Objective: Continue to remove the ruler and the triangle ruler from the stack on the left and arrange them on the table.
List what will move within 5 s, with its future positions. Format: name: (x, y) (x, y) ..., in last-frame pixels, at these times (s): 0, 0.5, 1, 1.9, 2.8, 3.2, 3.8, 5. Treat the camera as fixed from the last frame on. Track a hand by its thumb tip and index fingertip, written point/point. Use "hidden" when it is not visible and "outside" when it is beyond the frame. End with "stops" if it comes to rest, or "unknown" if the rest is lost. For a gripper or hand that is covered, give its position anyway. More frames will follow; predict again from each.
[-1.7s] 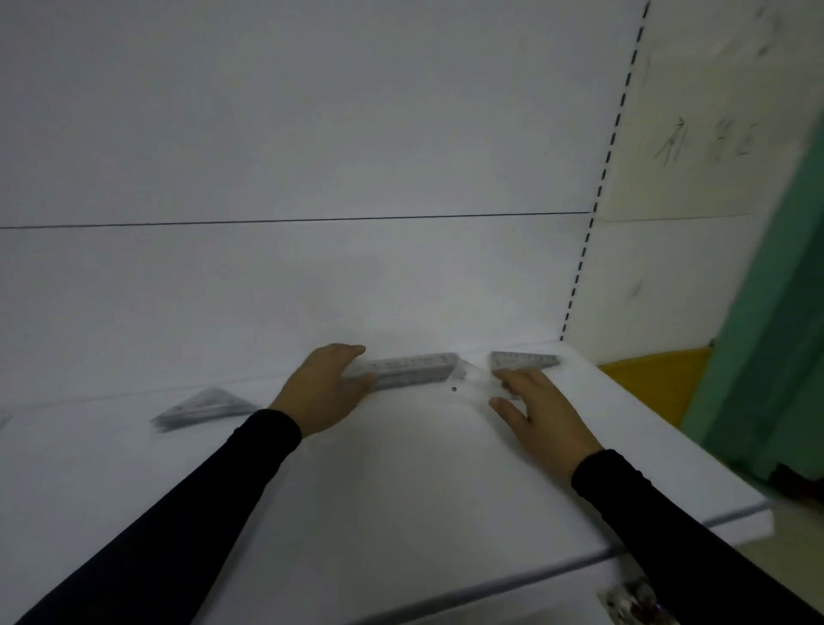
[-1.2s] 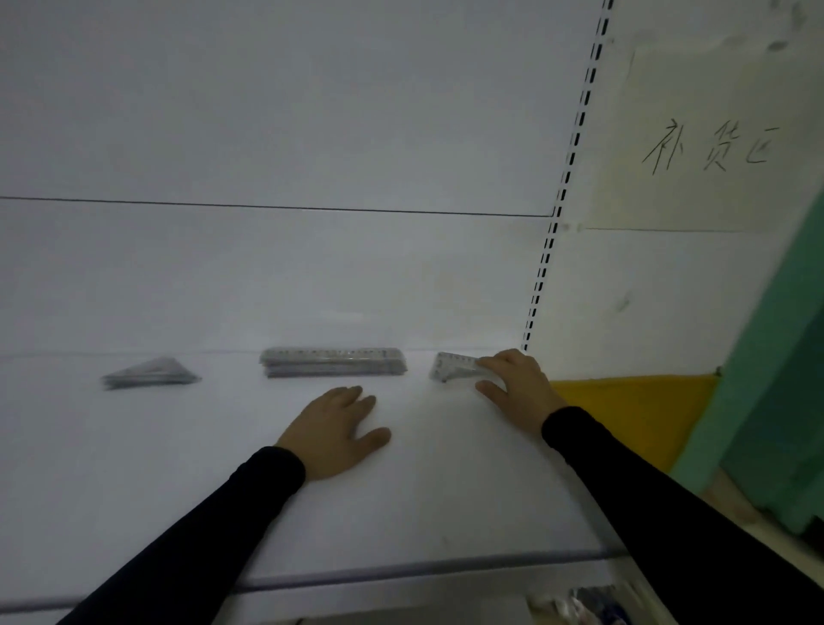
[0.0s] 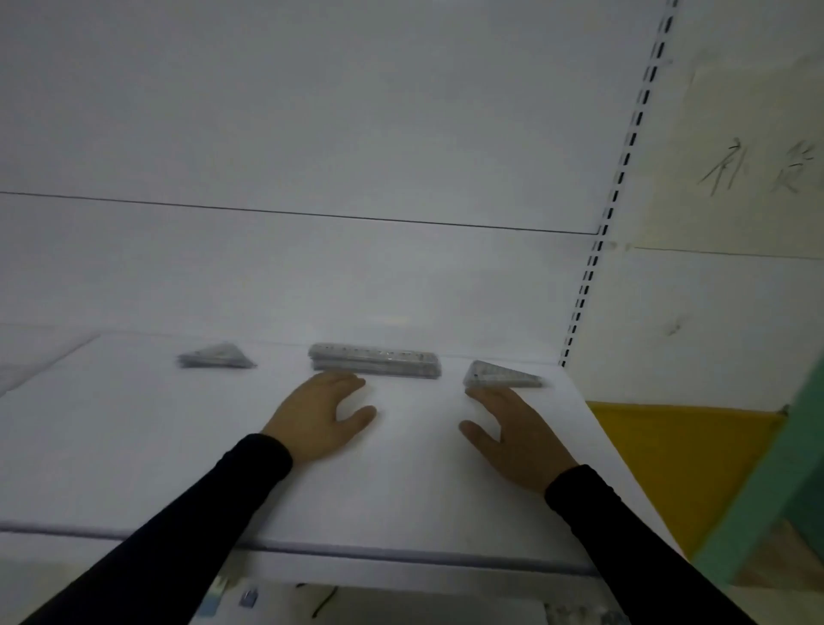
left hand: (374, 410)/(362, 375) (5, 450)/(22, 396) outside outside outside outside outside outside
right hand: (458, 420)/(466, 386) (232, 442)/(260, 385) outside outside outside outside outside outside

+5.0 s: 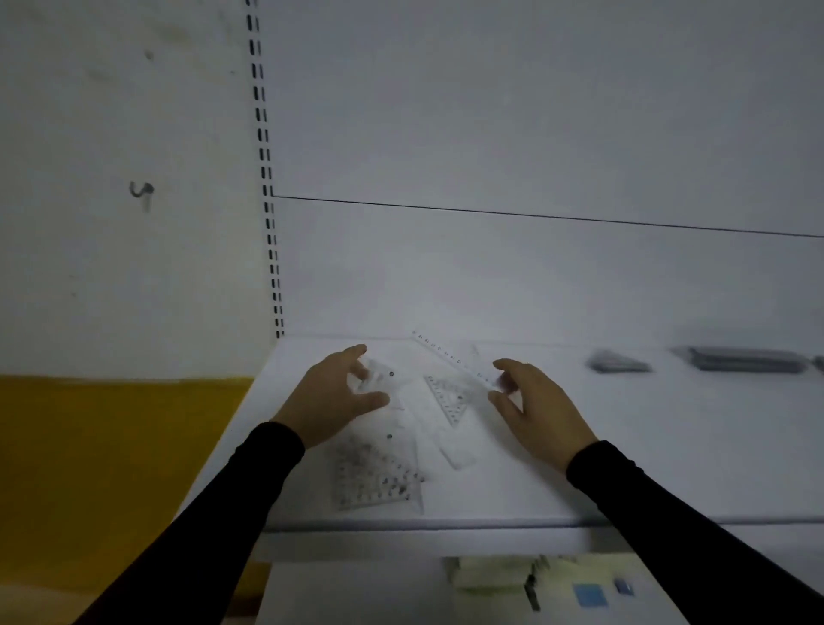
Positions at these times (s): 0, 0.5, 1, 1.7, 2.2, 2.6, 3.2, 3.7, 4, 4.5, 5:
clear triangle ruler: (379, 378) (566, 397) (651, 385) (619, 357) (609, 360) stops
clear straight ruler: (457, 360) (682, 387) (786, 397) (733, 358) (739, 347) (732, 352) stops
left hand: (390, 391)/(365, 340) (584, 413)/(560, 362) (680, 401)/(641, 359) (656, 362)/(603, 348) (723, 380)/(673, 355) (773, 399)/(699, 375) (775, 398)/(703, 377) (820, 427)/(683, 401) (737, 489)/(619, 449) (526, 547)/(397, 493) (373, 448)/(289, 421)
right hand: (492, 392)/(494, 361) (725, 427)/(727, 398) outside (771, 381)/(759, 361) (778, 357)/(762, 341) (772, 355)/(750, 343) (798, 356)/(759, 343) (785, 400)/(706, 368) (762, 438)/(648, 391) (547, 469)/(490, 416) (383, 392)/(364, 369)

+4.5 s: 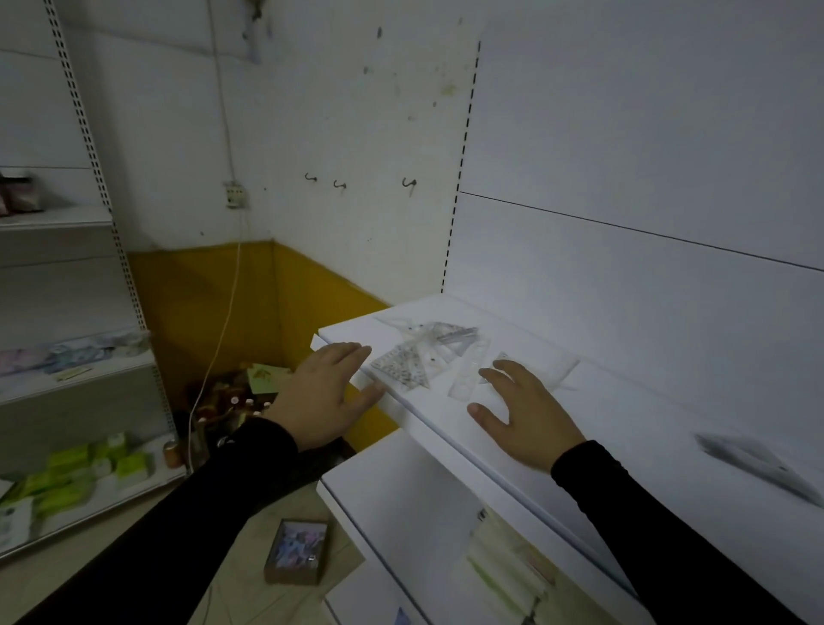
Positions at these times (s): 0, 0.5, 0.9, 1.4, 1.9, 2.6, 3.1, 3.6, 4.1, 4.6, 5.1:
clear triangle ruler: hidden hidden (406, 317) (406, 317) (410, 317) (407, 311) (402, 305) (409, 303) (471, 327) (634, 432) (744, 442)
clear triangle ruler with black numbers: hidden (440, 328) (439, 328) (445, 326) (452, 325) (457, 317) (473, 322) (487, 328) (560, 356) (808, 529) outside
left hand: (385, 384)/(369, 342) (390, 332)/(381, 313) (402, 324)/(405, 308) (412, 325)/(420, 309) (413, 328)/(419, 316) (411, 327)/(410, 310) (405, 317)/(409, 287) (415, 316)/(423, 292) (471, 349)/(485, 316) (636, 453)/(643, 395) (746, 464)/(737, 414)
right hand: (472, 404)/(481, 367) (448, 334)/(451, 318) (444, 329)/(461, 335) (448, 329)/(463, 330) (460, 328)/(472, 329) (472, 325)/(476, 321) (476, 329)/(487, 325) (488, 341)/(506, 333) (563, 377)/(591, 362) outside outside

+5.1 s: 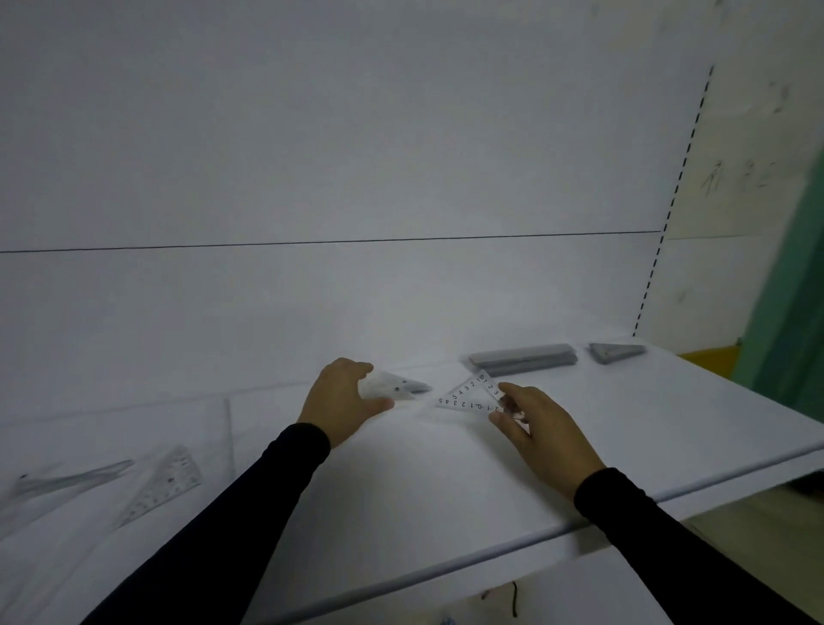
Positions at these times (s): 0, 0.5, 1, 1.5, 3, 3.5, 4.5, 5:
clear triangle ruler with black numbers: (472, 396) (465, 383) (404, 377) (382, 383) (376, 388) stops
clear straight stencil ruler: (77, 554) (77, 554) (77, 554) (77, 554) (77, 554) (67, 552) (80, 532) (61, 549)
left hand: (393, 400)/(369, 366) (404, 380)/(381, 358) (363, 415)/(325, 390) (377, 428)/(319, 403) (43, 600)/outside outside (23, 592)/outside outside
right hand: (493, 410)/(497, 386) (474, 392)/(482, 373) (423, 378)/(422, 364) (402, 380)/(402, 371) (186, 507)/(183, 464) (110, 522)/(101, 489) (114, 515)/(116, 491) (118, 524)/(134, 499)

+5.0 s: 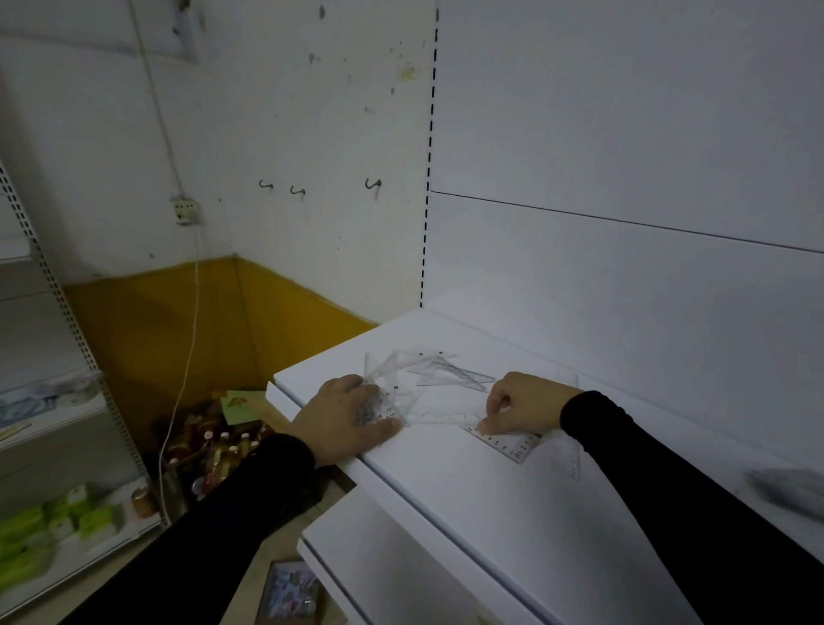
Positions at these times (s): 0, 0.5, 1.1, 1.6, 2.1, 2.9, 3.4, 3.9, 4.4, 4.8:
clear triangle ruler with black numbers: (382, 408) (394, 410) (375, 397) (378, 392) (373, 394) (397, 368) (523, 370) (738, 455) outside outside
clear straight stencil ruler: (444, 416) (444, 410) (426, 396) (447, 375) (441, 358) (480, 353) (615, 360) outside outside outside
left hand: (400, 419)/(380, 384) (412, 419)/(401, 383) (387, 407)/(377, 366) (396, 401)/(374, 375) (388, 420)/(357, 388) (378, 364)/(381, 342) (516, 378)/(507, 345) (748, 472)/(728, 425) outside outside
right hand: (475, 425)/(488, 414) (460, 429)/(467, 407) (456, 410)/(458, 394) (472, 396)/(475, 379) (461, 381)/(464, 357) (499, 378)/(500, 352) (630, 396)/(647, 373) outside outside outside

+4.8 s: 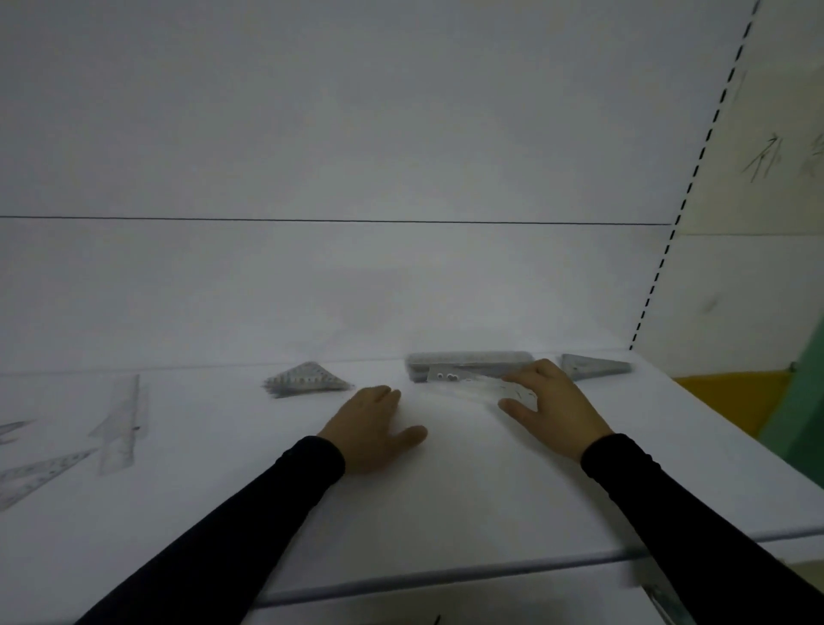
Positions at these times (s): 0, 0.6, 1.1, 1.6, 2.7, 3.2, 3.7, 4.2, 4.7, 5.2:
clear straight stencil ruler: (479, 387) (455, 352) (460, 356) (472, 353) (446, 373) hidden hidden hidden hidden hidden
left hand: (423, 427)/(395, 387) (436, 434)/(401, 385) (439, 431)/(399, 384) (442, 431)/(402, 385) (20, 577)/outside outside outside outside outside outside
right hand: (502, 402)/(501, 378) (473, 362)/(471, 344) (471, 362)/(468, 355) (474, 364)/(477, 364) (218, 479)/(211, 420) outside outside outside outside outside

